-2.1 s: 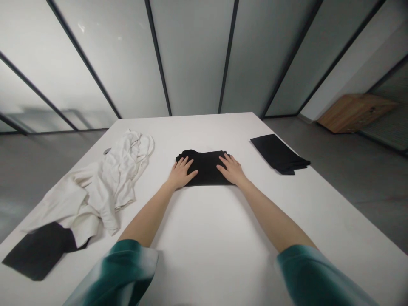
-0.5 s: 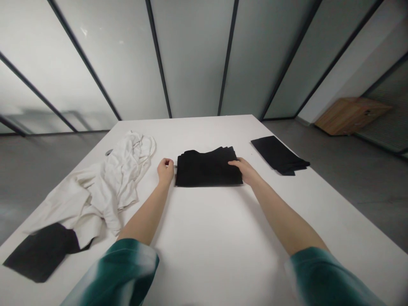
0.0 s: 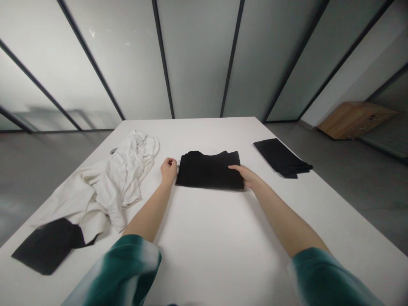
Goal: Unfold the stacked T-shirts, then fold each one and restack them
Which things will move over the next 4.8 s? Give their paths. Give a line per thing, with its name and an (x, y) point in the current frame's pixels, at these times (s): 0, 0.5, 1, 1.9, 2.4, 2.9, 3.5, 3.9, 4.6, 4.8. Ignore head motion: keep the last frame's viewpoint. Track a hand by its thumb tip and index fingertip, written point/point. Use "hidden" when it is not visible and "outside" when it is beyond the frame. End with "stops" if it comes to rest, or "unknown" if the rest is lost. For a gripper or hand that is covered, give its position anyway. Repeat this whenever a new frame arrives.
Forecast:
folded black T-shirt: (209, 171) (306, 145) (321, 124) (284, 154) stops
left hand: (174, 162)/(175, 163) (174, 161)/(175, 163) (174, 161)/(175, 163) (175, 162)/(176, 164) (174, 161)/(174, 161) (176, 162)/(177, 164) (176, 162)/(177, 163) (176, 163)/(177, 164) (150, 156)/(142, 150) (138, 158)/(134, 155)
right hand: (228, 168)/(226, 168) (331, 142)/(327, 134) (355, 114)/(348, 114) (307, 168)/(320, 167) (236, 163)/(235, 160) (234, 166)/(231, 166) stops

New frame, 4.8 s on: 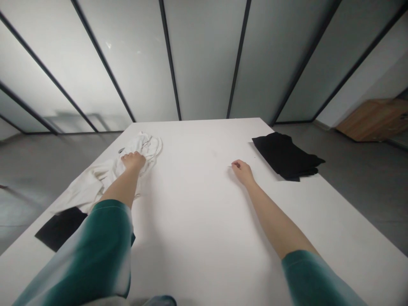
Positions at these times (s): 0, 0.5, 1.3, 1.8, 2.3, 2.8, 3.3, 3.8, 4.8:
white T-shirt: (124, 168) (137, 160) (204, 175) (203, 177) (203, 178) (205, 186) (205, 185) (199, 189) (203, 171)
left hand: (141, 157)/(138, 155) (152, 142)/(155, 142) (183, 163)/(183, 167) (181, 167)/(178, 172) (193, 177)/(196, 167) (199, 182)/(201, 184) (199, 178)/(200, 176) (191, 176)/(190, 164) (177, 145)/(178, 142)
right hand: (233, 166)/(231, 166) (232, 166)/(230, 167) (230, 165)/(233, 163) (239, 167)/(236, 165) (227, 170)/(227, 172) (228, 169)/(228, 167) (237, 163)/(233, 165) (230, 173)/(229, 168) (245, 142)/(244, 138)

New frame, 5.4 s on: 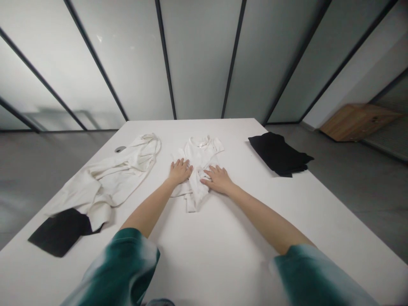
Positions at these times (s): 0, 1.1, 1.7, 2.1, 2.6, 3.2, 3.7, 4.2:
white T-shirt: (199, 168) (209, 163) (214, 177) (212, 182) (211, 184) (217, 186) stops
left hand: (191, 168)/(188, 162) (176, 177)/(173, 181) (204, 181)/(205, 171) (193, 167)/(185, 166) (190, 175)/(183, 167) (192, 168)/(183, 159) (190, 168)/(185, 160) (192, 170)/(187, 160)
right hand: (203, 181)/(204, 172) (248, 158)/(247, 160) (225, 178)/(226, 168) (227, 173)/(229, 169) (228, 175)/(232, 164) (247, 161)/(250, 160) (251, 162)/(254, 160) (257, 147)/(255, 145)

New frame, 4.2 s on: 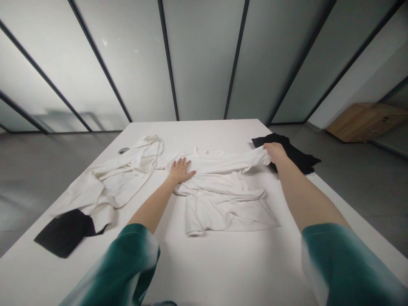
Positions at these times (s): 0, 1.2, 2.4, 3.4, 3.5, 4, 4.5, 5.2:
white T-shirt: (219, 187) (218, 189) (217, 185) (213, 182) (213, 182) (212, 193) stops
left hand: (194, 171)/(189, 161) (196, 152)/(195, 150) (201, 170)/(192, 161) (186, 211)/(186, 210) (182, 212)/(180, 214) (190, 181)/(189, 174) (194, 178)/(190, 168) (194, 179)/(190, 169)
right hand: (260, 148)/(259, 146) (234, 148)/(233, 145) (236, 175)/(237, 166) (245, 203)/(244, 201) (248, 204)/(247, 205) (238, 181)/(235, 177) (240, 164)/(240, 167) (237, 149)/(237, 150)

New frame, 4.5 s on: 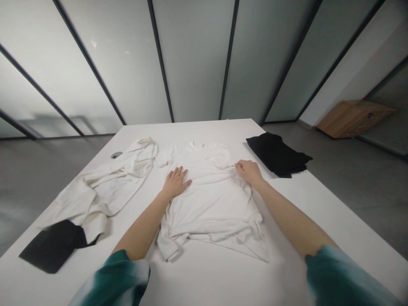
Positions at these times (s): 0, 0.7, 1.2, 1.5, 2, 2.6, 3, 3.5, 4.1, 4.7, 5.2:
right hand: (236, 165)/(236, 168) (232, 149)/(232, 150) (234, 153)/(235, 153) (236, 164)/(235, 161) (232, 165)/(231, 157) unknown

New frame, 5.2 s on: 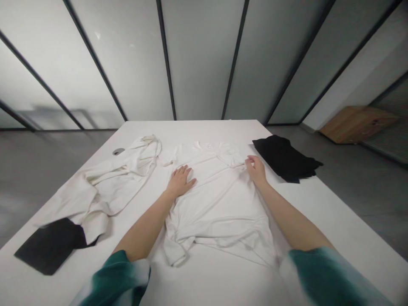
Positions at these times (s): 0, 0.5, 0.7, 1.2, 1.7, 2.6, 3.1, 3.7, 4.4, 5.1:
white T-shirt: (215, 198) (212, 196) (211, 196) (211, 196) (212, 196) (212, 196) (211, 190) (213, 181) (213, 184) (213, 185)
left hand: (193, 178)/(190, 169) (167, 167)/(164, 159) (165, 160)/(165, 159) (171, 151)/(172, 152) (186, 161)/(187, 155) (190, 164)/(186, 158) (193, 171)/(185, 161) (188, 179)/(186, 178) (169, 218)/(171, 220) (178, 201)/(174, 187)
right hand: (245, 160)/(245, 158) (249, 161)/(247, 165) (249, 162)/(247, 165) (249, 162)/(247, 166) (248, 162)/(246, 166) (243, 165)/(240, 164) (223, 169)/(228, 160) (237, 172)/(237, 172) (262, 214)/(255, 215) (260, 200)/(263, 201)

